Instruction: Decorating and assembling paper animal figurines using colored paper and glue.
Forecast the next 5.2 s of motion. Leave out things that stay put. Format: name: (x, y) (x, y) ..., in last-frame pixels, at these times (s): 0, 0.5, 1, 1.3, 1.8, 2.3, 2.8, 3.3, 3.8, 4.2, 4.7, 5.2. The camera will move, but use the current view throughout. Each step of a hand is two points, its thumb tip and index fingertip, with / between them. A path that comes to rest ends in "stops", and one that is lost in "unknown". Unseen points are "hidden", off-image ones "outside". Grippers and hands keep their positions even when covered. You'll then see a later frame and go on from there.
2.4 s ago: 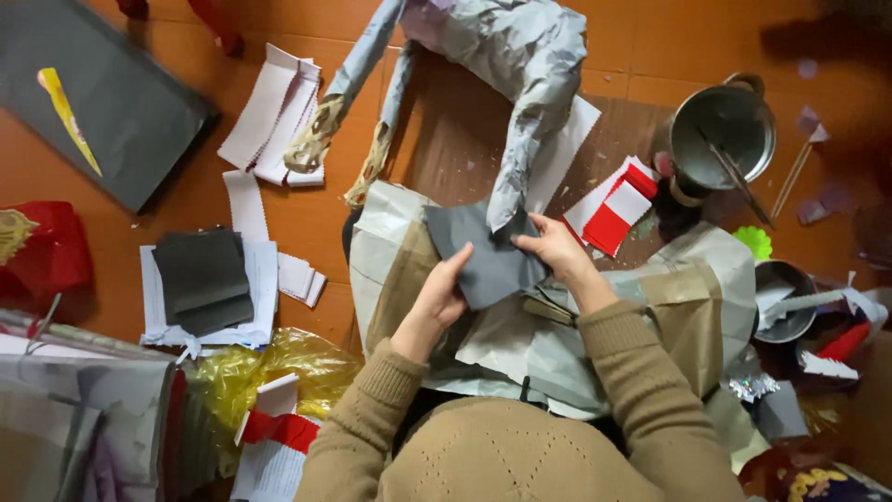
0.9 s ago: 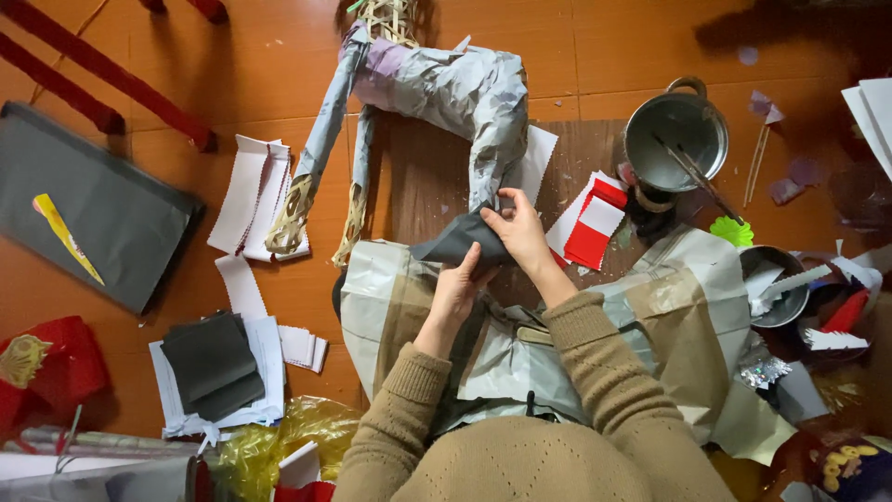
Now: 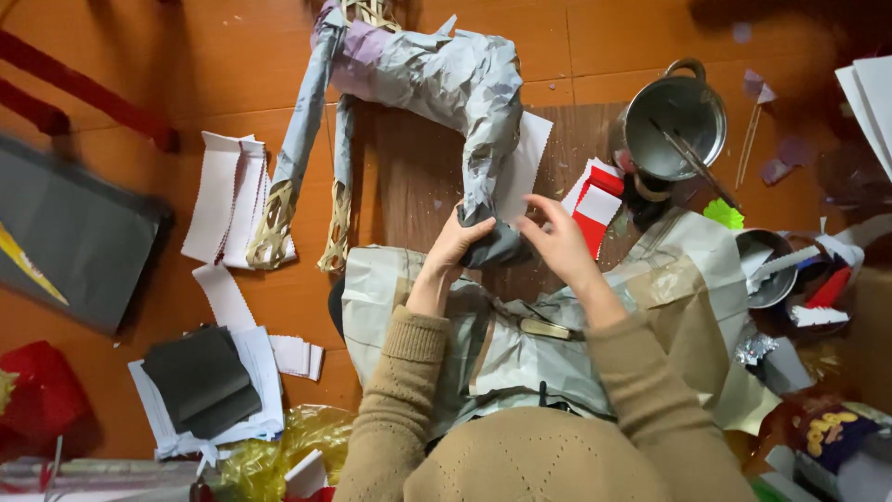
paper-covered bamboo horse figurine: (435, 77) (444, 75) (441, 70) (429, 69) (413, 72) (389, 67) (421, 71) stops
black paper square: (492, 244) (492, 236) (479, 233) (476, 241) (463, 232) (439, 233) (459, 236) stops
white serrated paper strips: (254, 223) (254, 223) (254, 223) (254, 223) (254, 223) (254, 223) (254, 223) (276, 228) (188, 326) (191, 435) (573, 323) (636, 360)
left hand: (506, 222)/(481, 195) (500, 217)/(488, 215) (502, 212)/(489, 210) (494, 209)/(485, 211) (468, 195)/(468, 187) (436, 193)/(429, 184) (308, 269)/(309, 266) (279, 258)/(270, 259) (145, 339)/(140, 343) outside/(92, 499) (412, 330)/(365, 240) (592, 357)/(580, 339)
right hand: (515, 226)/(525, 199) (496, 232)/(509, 227) (495, 226)/(490, 223) (494, 227)/(486, 218) (530, 248)/(520, 237) (512, 250)/(502, 240) (459, 321)/(447, 316) (484, 300)/(476, 293) (469, 310)/(454, 303) (372, 450)/(315, 375) (770, 397)/(751, 394) (728, 378)/(730, 372)

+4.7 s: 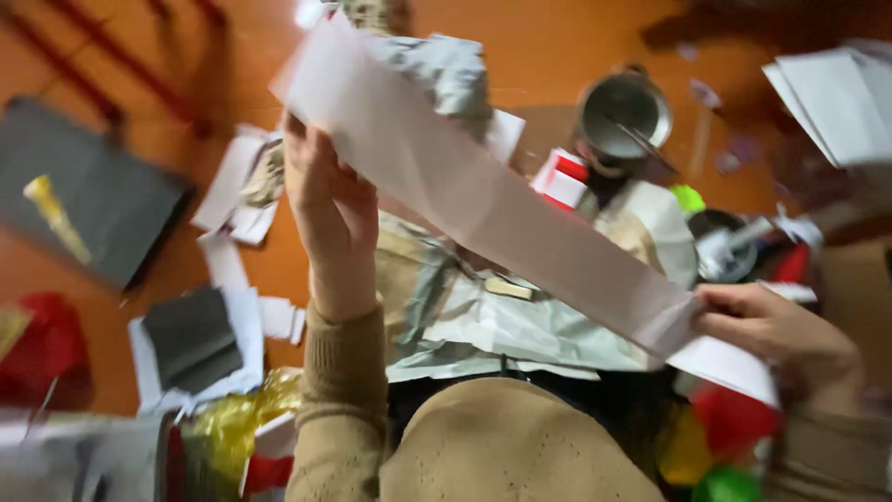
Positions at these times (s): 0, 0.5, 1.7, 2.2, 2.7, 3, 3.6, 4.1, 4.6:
red paper strip with white back: hidden hidden (626, 118) (647, 194) (559, 211) (518, 209) (516, 201) (539, 199) (540, 197)
white serrated paper strips: (495, 216) (585, 300) (567, 289) (553, 288) stops
left hand: (328, 140)/(304, 86) (541, 301)/(533, 289) (492, 278)/(480, 252) (413, 247)/(415, 232) (405, 219)/(396, 215) (411, 206)/(405, 195) (416, 183)/(409, 187) (409, 186)/(415, 192) (416, 199)/(420, 179)
right hand: (699, 327)/(684, 328) (673, 329)/(676, 325) (645, 97)/(651, 108) (576, 130)/(568, 134) (479, 200)/(467, 167) (405, 203)/(391, 185) (439, 217)/(429, 217) (449, 197)/(454, 197) (447, 198)/(453, 196)

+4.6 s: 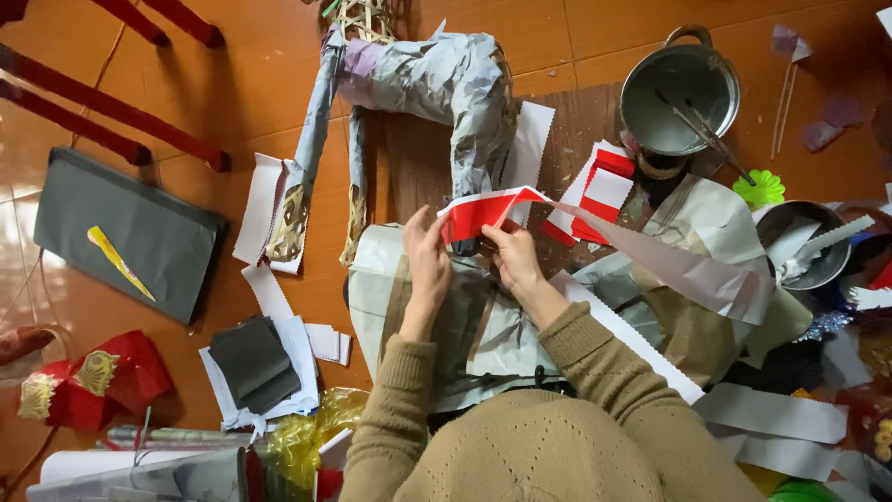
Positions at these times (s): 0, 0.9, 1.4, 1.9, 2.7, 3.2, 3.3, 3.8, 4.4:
paper-covered bamboo horse figurine: (425, 77) (416, 82) (417, 83) (429, 85) (425, 92) (415, 86) (410, 86) (410, 92) (408, 100)
red paper strip with white back: (585, 218) (580, 186) (621, 219) (598, 196) (543, 184) (485, 136) (579, 165) (549, 209) (553, 204)
left hand: (444, 233)/(447, 211) (489, 226)/(467, 215) (478, 239)/(466, 219) (486, 236)/(475, 223) (447, 233)/(398, 207) (515, 134)/(504, 125) (576, 213)/(589, 159) (498, 219)/(479, 214) (487, 224)/(481, 203)
right hand: (479, 226)/(485, 219) (539, 201)/(548, 195) (757, 207)/(764, 192) (453, 227)/(475, 215) (454, 222)/(465, 218) (451, 232)/(472, 195) (471, 215)/(487, 200) (503, 205)/(512, 197) (449, 212)/(473, 205)

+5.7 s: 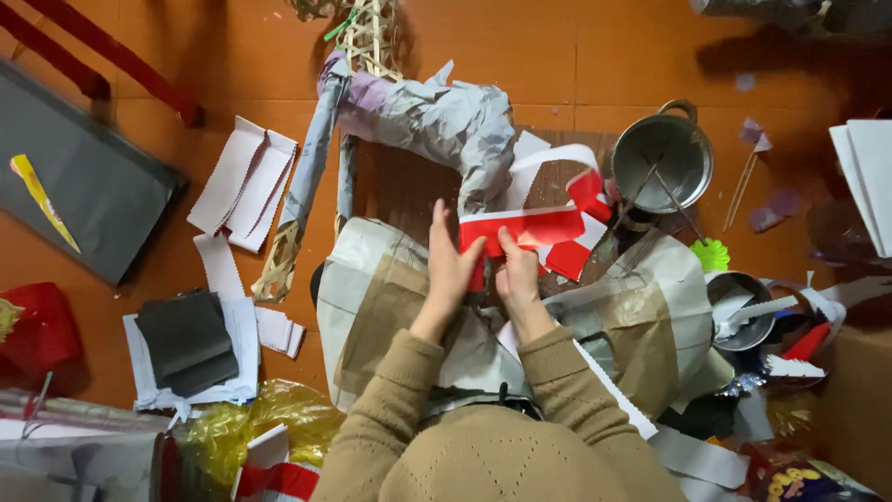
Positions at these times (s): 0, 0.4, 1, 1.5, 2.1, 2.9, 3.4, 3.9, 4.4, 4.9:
red paper strip with white back: (537, 226) (538, 228) (468, 248) (522, 213) (531, 226) (494, 229) (494, 231) (494, 226) (496, 227) (484, 233)
left hand: (486, 241)/(438, 198) (494, 248)/(473, 230) (470, 240)/(416, 206) (541, 241)/(517, 186) (492, 236)/(486, 236) (503, 246)/(483, 240) (505, 244)/(465, 209) (505, 242)/(465, 209) (504, 245)/(462, 207) (516, 244)/(474, 204)
right hand: (505, 231)/(506, 233) (571, 246)/(542, 267) (461, 237)/(466, 231) (498, 203)/(504, 239) (583, 236)/(586, 238) (469, 284)/(493, 259) (471, 285)/(487, 263) (473, 285)/(489, 264) (481, 279)/(495, 261) (481, 187)/(478, 208)

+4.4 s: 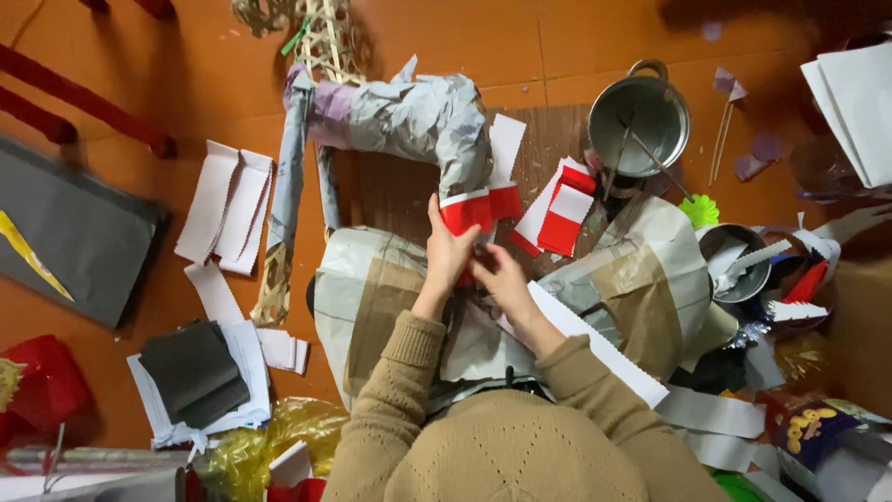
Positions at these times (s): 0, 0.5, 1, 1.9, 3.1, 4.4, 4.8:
paper-covered bamboo horse figurine: (404, 117) (405, 116) (407, 110) (403, 113) (398, 125) (487, 24) (473, 53)
red paper strip with white back: (471, 212) (462, 221) (478, 158) (466, 178) (556, 76) stops
left hand: (480, 229)/(434, 197) (491, 228)/(445, 193) (495, 205)/(484, 181) (487, 220)/(436, 186) (297, 261)/(259, 254) (376, 230)/(372, 234) (384, 270)/(370, 259)
right hand: (463, 266)/(476, 246) (452, 174)/(453, 195) (509, 157)/(490, 155) (486, 153)/(501, 136) (478, 207)/(489, 182) (736, 371)/(733, 371) (708, 365)/(712, 377)

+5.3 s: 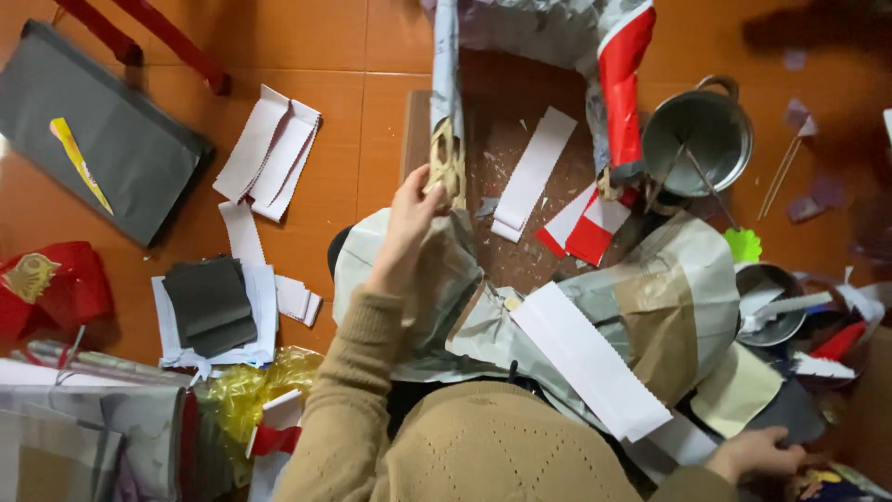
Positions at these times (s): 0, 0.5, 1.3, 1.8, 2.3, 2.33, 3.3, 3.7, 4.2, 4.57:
paper-covered bamboo horse figurine: (530, 21) outside outside stops
black paper square: (790, 416) (752, 410) (764, 413) (783, 280) (537, 251) (537, 251) (509, 222) (467, 211) (475, 234) (471, 251)
left hand: (440, 185)/(433, 165) (484, 133)/(477, 121) (448, 239)/(438, 238) (450, 171)/(459, 163) (500, 237)/(494, 208) (500, 238)/(496, 217) (464, 218)/(468, 206) (424, 202)/(446, 199) (444, 220)/(453, 218) (446, 238)/(464, 241)
right hand: (787, 430)/(792, 436) (797, 433)/(784, 439) (806, 438)/(812, 440) (769, 317)/(786, 316) (602, 226)/(600, 236) (603, 226)/(600, 237) (482, 244)/(485, 222) (500, 196)/(506, 195) (515, 324)/(490, 309) (557, 442)/(538, 456)

